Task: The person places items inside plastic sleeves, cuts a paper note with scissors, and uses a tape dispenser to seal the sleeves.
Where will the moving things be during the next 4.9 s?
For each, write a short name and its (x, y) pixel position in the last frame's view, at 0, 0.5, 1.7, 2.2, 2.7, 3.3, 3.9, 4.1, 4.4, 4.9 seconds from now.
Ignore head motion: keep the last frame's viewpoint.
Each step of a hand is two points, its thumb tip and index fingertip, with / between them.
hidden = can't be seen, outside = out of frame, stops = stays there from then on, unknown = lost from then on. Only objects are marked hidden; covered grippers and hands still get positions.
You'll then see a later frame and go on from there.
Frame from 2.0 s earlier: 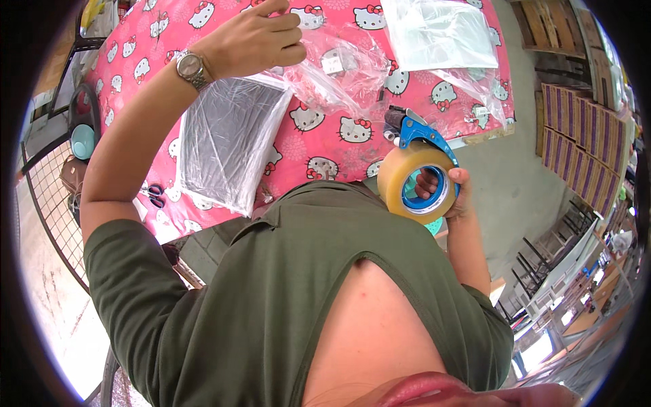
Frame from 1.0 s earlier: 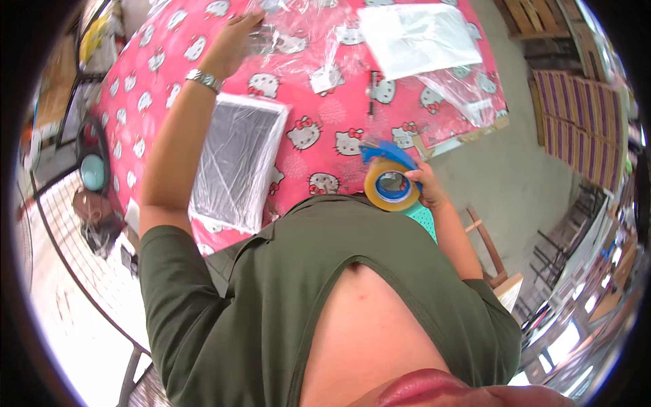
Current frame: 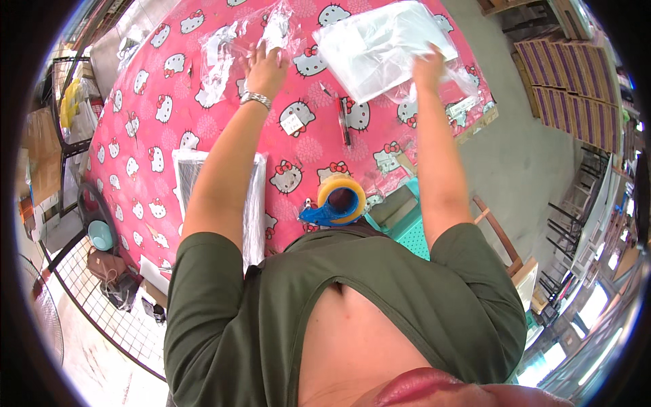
clear plastic bag: (244, 51) (246, 52) (210, 33) (291, 24) (303, 24) (292, 23) (290, 25) (289, 21) (287, 29) (288, 29)
stack of whitish plastic sleeves: (382, 49) (397, 52) (398, 66) (410, 73) (353, 76) (346, 45) (341, 43) (334, 40) (327, 59) (321, 54)
left hand: (292, 55)/(281, 41) (363, 42)/(344, 21) (281, 2)/outside (300, 57)/(296, 56) (328, 57)/(339, 41) (355, 71)/(373, 53) (347, 73)/(362, 48) (344, 69)/(354, 43) (329, 84)/(341, 57) (329, 87)/(336, 70)
right hand: (417, 59)/(425, 50) (439, 78)/(444, 79) (389, 41)/(422, 48) (404, 61)/(428, 49) (377, 96)/(367, 63) (341, 67)/(338, 41) (344, 69)/(354, 53) (345, 67)/(350, 56) (331, 117)/(330, 98) (330, 97)/(322, 74)

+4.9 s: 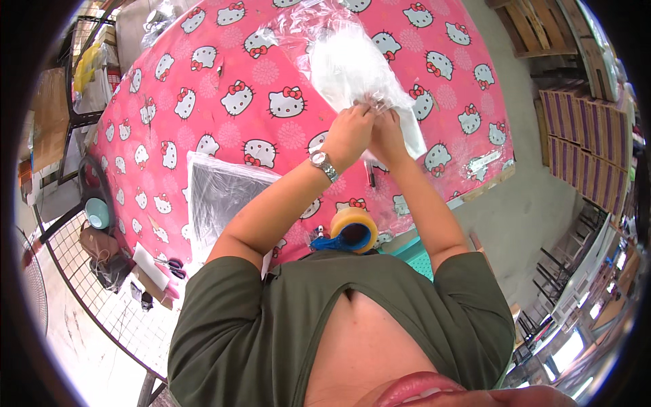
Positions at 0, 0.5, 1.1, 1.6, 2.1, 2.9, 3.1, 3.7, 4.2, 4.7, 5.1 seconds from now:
clear plastic bag: (334, 51) (320, 24) (318, 50) (299, 41) (344, 74) stops
stack of whitish plastic sleeves: (361, 83) (334, 41) (327, 59) (299, 44) (341, 70) stops
dark flat panel in plastic sleeve: (226, 201) (226, 201) (226, 201) (226, 201) (226, 201) (234, 226) stops
small white paper note: (319, 153) (319, 153) (319, 153) (319, 153) (319, 153) (319, 153) (319, 153) (331, 135) (343, 130) (291, 207) (269, 255)
left hand: (365, 123)/(374, 106) (347, 87)/(351, 74) (366, 97)/(368, 86) (362, 99)/(367, 86) (299, 134)/(295, 114) (229, 254)/(207, 249) unknown
right hand: (361, 129)/(358, 104) (326, 82)/(314, 61) (365, 119)/(365, 95) (313, 72)/(321, 42) (405, 130)/(407, 110) (350, 230)/(353, 220) (341, 228)/(344, 215) (336, 137)/(337, 119) (339, 137)/(352, 122) (286, 210)/(294, 199) (271, 255)/(274, 248)

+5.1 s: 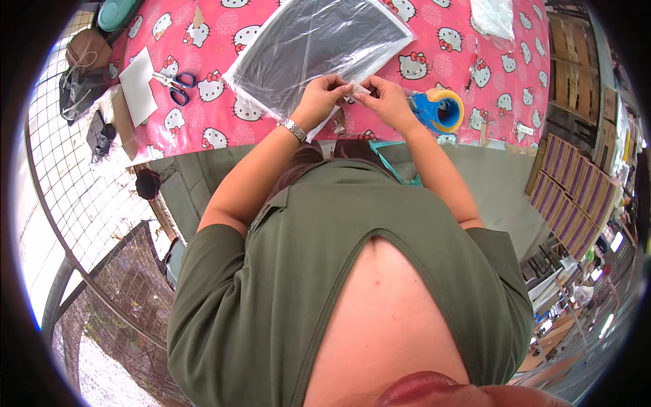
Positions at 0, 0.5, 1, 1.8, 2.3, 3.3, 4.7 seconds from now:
blue tape dispenser with tape roll: (438, 110) (438, 110) (432, 106) (337, 125) (300, 129) (305, 140) (336, 139)
small white paper note: (358, 91) (448, 44) stops
left hand: (350, 86)/(351, 89) (324, 91)/(322, 74) (329, 117)/(321, 89) (303, 92)/(317, 99) (274, 88)/(292, 100) (284, 101)/(295, 98) (299, 96)/(296, 98)
right hand: (357, 93)/(359, 90) (448, 62)/(457, 61) (425, 127)/(436, 113) (350, 133)/(364, 96) (319, 156)/(316, 97) (327, 165)/(311, 120) (350, 165)/(341, 122)

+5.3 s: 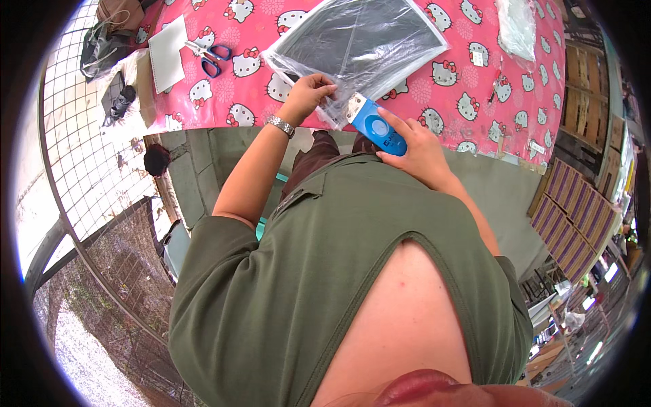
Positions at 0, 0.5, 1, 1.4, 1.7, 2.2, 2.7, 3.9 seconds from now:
blue tape dispenser with tape roll: (376, 126) (417, 118) (434, 123) (447, 128) (449, 128) (453, 125) (462, 129) (458, 141)
left hand: (335, 87)/(334, 89) (310, 64)/(310, 68) (312, 70)/(304, 84) (300, 83)/(298, 86) (294, 76)/(300, 78) (306, 78)/(287, 75) (290, 87)/(280, 79) (324, 117)/(302, 79)
right hand: (384, 155)/(382, 111) (421, 146)/(432, 100) (435, 145)/(449, 106) (444, 150)/(461, 112) (447, 150)/(464, 113) (451, 147)/(469, 112) (457, 149)/(476, 116) (457, 162)/(471, 130)

